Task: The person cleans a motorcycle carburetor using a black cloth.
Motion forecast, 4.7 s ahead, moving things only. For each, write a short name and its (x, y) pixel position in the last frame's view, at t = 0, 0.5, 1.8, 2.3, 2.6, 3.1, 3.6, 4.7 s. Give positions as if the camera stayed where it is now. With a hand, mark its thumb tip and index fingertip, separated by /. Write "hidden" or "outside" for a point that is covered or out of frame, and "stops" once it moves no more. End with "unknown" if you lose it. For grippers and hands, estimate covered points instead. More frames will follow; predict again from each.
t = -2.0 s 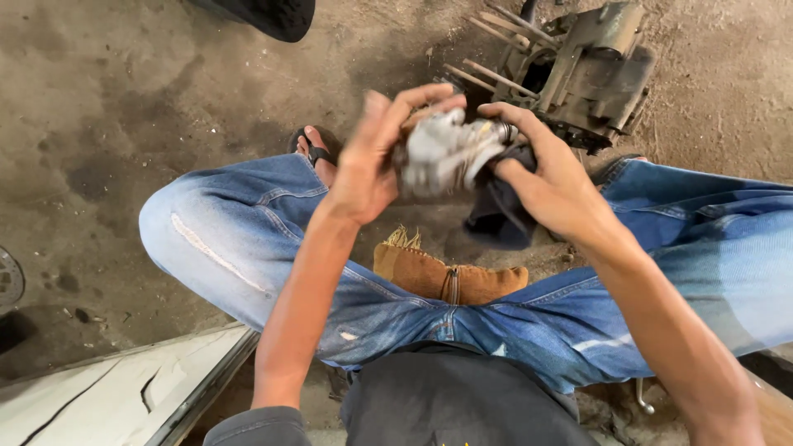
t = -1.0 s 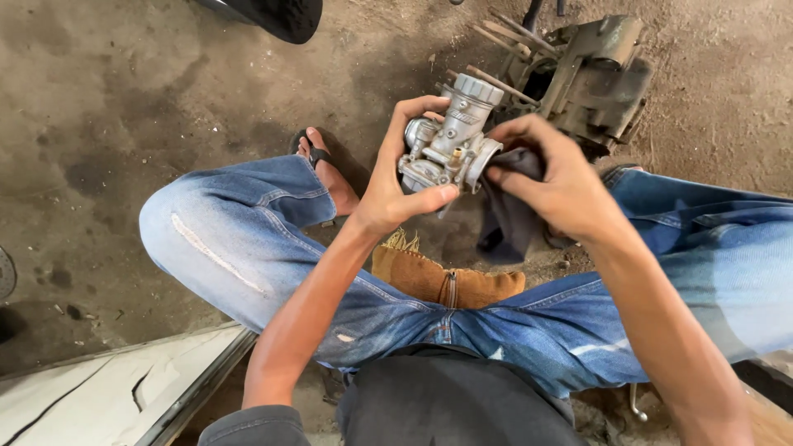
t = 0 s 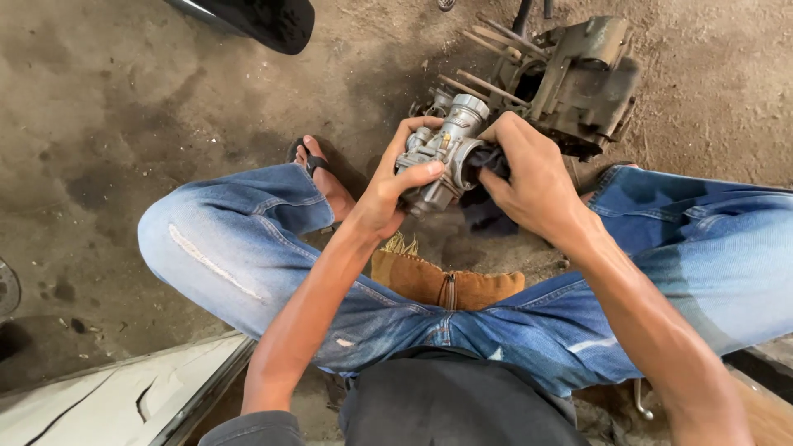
silver metal carburetor: (444, 154) (450, 156) (458, 162) (447, 151) (444, 142) (441, 142) (449, 144) (453, 152)
black cloth: (491, 186) (567, 159) (539, 190) (496, 210) (501, 209) (499, 195) (486, 190) (485, 187)
left hand: (436, 167)/(440, 124) (433, 163)/(446, 126) (443, 185)/(454, 131) (440, 184)/(439, 119) (435, 172)/(435, 112) (420, 139)/(427, 120) (448, 153)/(434, 125) (453, 156)/(436, 134)
right hand: (481, 168)/(489, 140) (603, 75)/(582, 86) (556, 104)/(535, 108) (475, 177)/(486, 163) (469, 199)/(488, 142) (511, 164)/(524, 146) (489, 162)/(501, 115) (493, 160)/(495, 125)

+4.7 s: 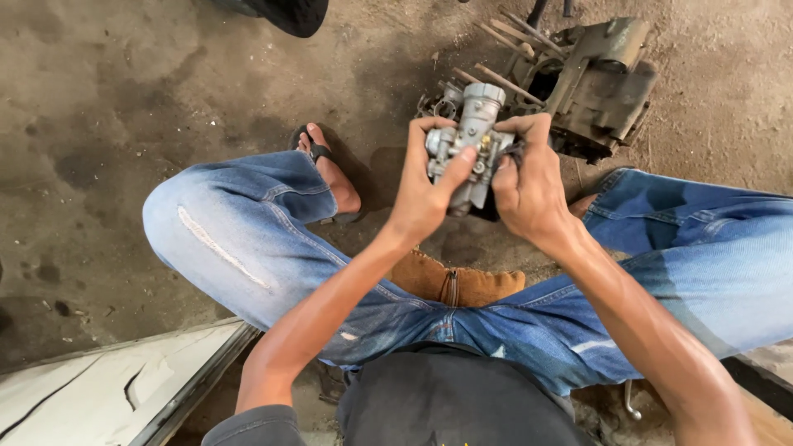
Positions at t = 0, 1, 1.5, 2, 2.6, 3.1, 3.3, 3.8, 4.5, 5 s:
silver metal carburetor: (470, 149) (465, 148) (467, 151) (454, 129) (475, 144) (470, 138) (469, 138) (479, 143) (469, 134) (476, 141)
black cloth: (498, 186) (513, 184) (499, 192) (522, 182) (503, 185) (502, 196) (490, 208) (505, 195) (543, 165) (510, 205)
left hand: (470, 153)/(452, 130) (434, 123)/(453, 130) (445, 135)/(459, 133) (446, 139)/(434, 111) (461, 148)/(457, 124) (469, 164)/(448, 118) (475, 175)/(453, 109) (497, 203)/(464, 106) (480, 191)/(460, 112) (487, 209)/(467, 124)
right hand: (507, 159)/(511, 124) (516, 141)/(527, 107) (498, 156)/(503, 102) (539, 150)/(544, 120) (515, 156)/(511, 109) (520, 140)/(506, 98) (499, 158)/(497, 98) (519, 150)/(513, 122) (579, 122)/(582, 91) (487, 181)/(496, 117)

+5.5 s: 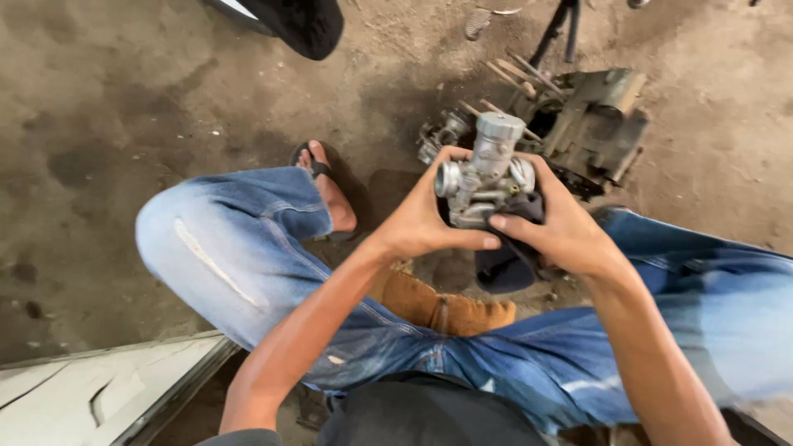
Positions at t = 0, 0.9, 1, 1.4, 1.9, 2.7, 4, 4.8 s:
silver metal carburetor: (484, 177) (470, 162) (475, 167) (464, 158) (461, 159) (472, 160) (479, 169) (479, 172)
black cloth: (511, 245) (499, 230) (488, 237) (525, 207) (498, 232) (482, 228) (519, 214) (510, 229)
left hand: (493, 245)/(485, 165) (451, 170)/(455, 146) (470, 180)/(467, 157) (431, 151)/(451, 145) (440, 161)/(450, 149) (459, 168)/(463, 153) (493, 229)/(473, 156) (462, 192)/(466, 157)
right hand: (491, 218)/(499, 160) (479, 219)/(500, 132) (466, 221)/(489, 137) (544, 181)/(548, 115) (482, 207)/(510, 138) (462, 216)/(505, 132) (530, 157)/(528, 126) (497, 207)/(510, 130)

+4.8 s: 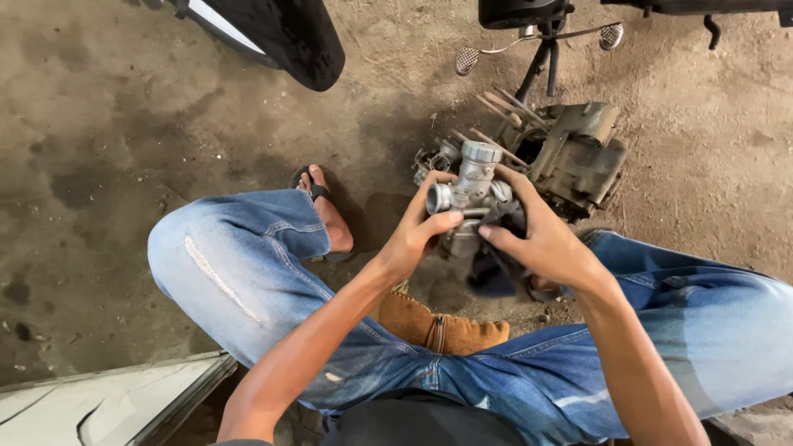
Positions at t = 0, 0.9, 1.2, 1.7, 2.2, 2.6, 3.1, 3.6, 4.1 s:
black cloth: (499, 250) (487, 263) (487, 260) (479, 252) (481, 250) (490, 249) (506, 239) (498, 227) (495, 220)
left hand: (455, 215)/(458, 183) (459, 214)/(463, 189) (463, 216)/(466, 188) (460, 213)/(462, 185) (481, 248)/(471, 184) (481, 251)/(464, 189) (477, 240)/(447, 182) stops
right hand: (487, 230)/(498, 159) (480, 239)/(483, 186) (483, 240)/(488, 187) (471, 230)/(483, 185) (477, 219)/(490, 182) (503, 211)/(505, 169) (508, 219)/(516, 193) (494, 221)/(496, 189) (494, 218)/(503, 195)

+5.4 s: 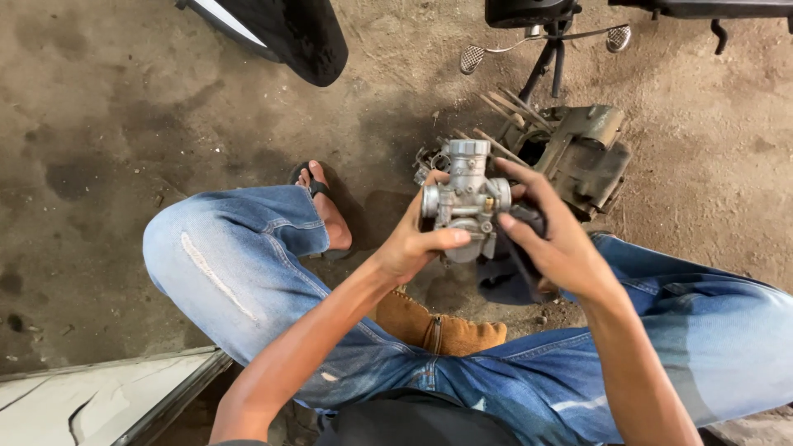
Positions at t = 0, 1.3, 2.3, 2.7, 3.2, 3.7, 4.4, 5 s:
silver metal carburetor: (466, 201) (474, 204) (451, 185) (462, 204) (471, 202) (449, 192) (457, 191) (466, 196)
black cloth: (514, 258) (510, 253) (533, 241) (523, 234) (496, 239) (526, 234) (478, 242) (482, 250)
left hand: (462, 236)/(458, 178) (450, 233)/(466, 177) (427, 188)/(442, 177) (445, 186)/(458, 169) (476, 212)/(461, 186) (426, 180)/(414, 160) (455, 198)/(447, 178) (467, 204)/(455, 180)
right hand: (509, 214)/(507, 164) (498, 223)/(505, 177) (553, 191)/(545, 188) (509, 223)/(521, 191) (495, 227)/(489, 192) (558, 226)/(557, 182) (484, 215)/(489, 179) (495, 225)/(497, 186)

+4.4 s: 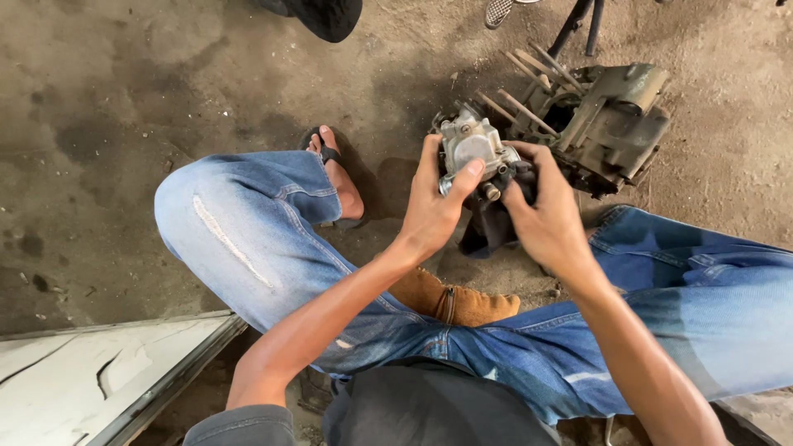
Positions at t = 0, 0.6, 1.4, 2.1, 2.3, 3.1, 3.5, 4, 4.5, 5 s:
silver metal carburetor: (477, 157) (487, 162) (471, 160) (481, 157) (478, 165) (497, 175) (502, 180) (504, 192) (505, 192) (514, 186)
black cloth: (498, 213) (502, 222) (545, 214) (502, 226) (529, 227) (531, 225) (537, 222) (541, 231) (541, 229) (615, 175)
left hand: (476, 164)/(467, 143) (490, 171)/(476, 145) (460, 149)/(457, 136) (473, 161)/(462, 138) (468, 152)/(465, 141) (482, 171)/(484, 147) (491, 170)/(496, 152) (498, 181)/(500, 161) (497, 183)/(494, 156) (502, 184)/(496, 153)
right hand: (505, 184)/(512, 144) (516, 194)/(522, 152) (560, 184)/(571, 170) (508, 196)/(511, 150) (519, 198)/(532, 137) (510, 191)/(531, 132) (518, 188)/(536, 124) (521, 206)/(525, 156) (517, 206)/(523, 162) (682, 123)/(646, 147)

